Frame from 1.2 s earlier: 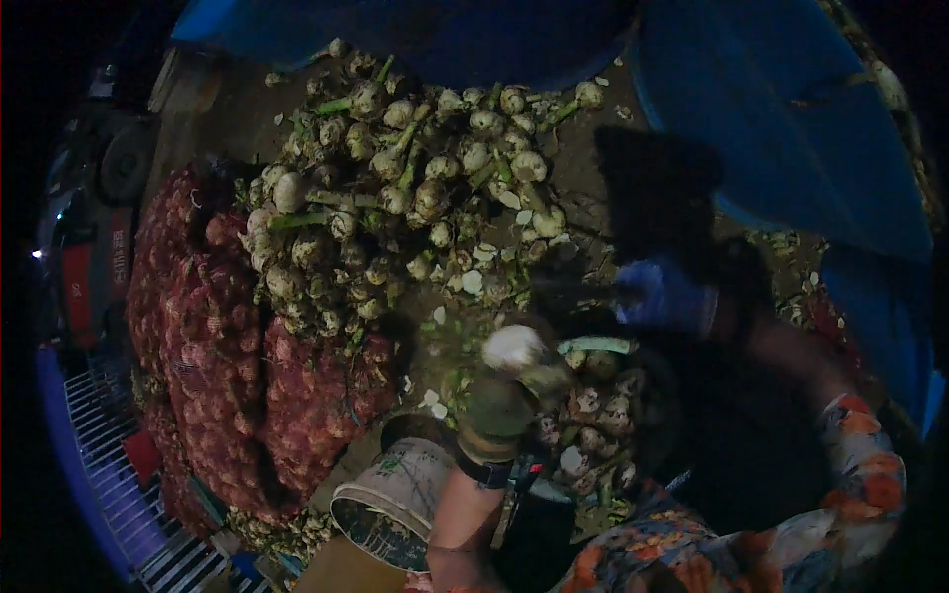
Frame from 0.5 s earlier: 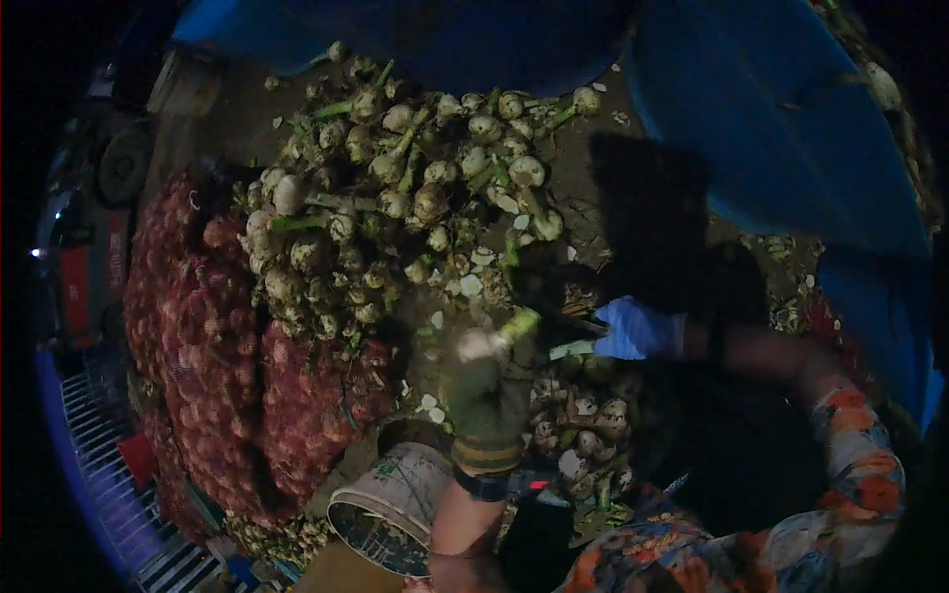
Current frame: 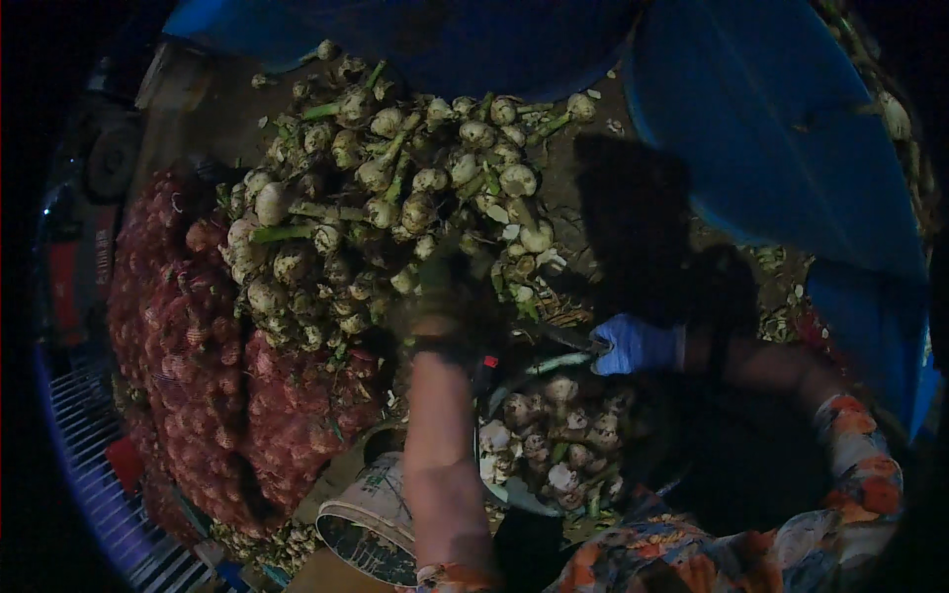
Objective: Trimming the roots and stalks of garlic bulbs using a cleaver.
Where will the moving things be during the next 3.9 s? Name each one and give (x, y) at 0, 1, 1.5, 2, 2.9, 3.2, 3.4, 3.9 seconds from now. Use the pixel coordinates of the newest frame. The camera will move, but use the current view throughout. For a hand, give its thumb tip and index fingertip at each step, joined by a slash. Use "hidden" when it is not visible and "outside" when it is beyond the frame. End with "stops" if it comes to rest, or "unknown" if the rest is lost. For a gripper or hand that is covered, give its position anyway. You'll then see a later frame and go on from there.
dark metal cleaver: (564, 339) (591, 243) (575, 247) (550, 302) (585, 273) (560, 381) (556, 309) (567, 289)
garlic bulb with thick green stalk: hidden (542, 237) (519, 238) (512, 269) (553, 360) (460, 309) (481, 323) (438, 371)
left hand: (458, 244)/(470, 246) (558, 262)/(552, 252) (537, 263)/(523, 237) (521, 290)/(518, 271) (571, 386)/(558, 335) (440, 311)/(473, 285) (477, 331)/(490, 304) (441, 393)/(456, 340)
right hand: (597, 369)/(596, 352) (623, 287)/(622, 263) (608, 297)/(602, 272) (607, 309)/(610, 286) (629, 296)/(631, 281) (598, 395)/(598, 374) (577, 339)/(589, 319) (602, 323)/(608, 308)

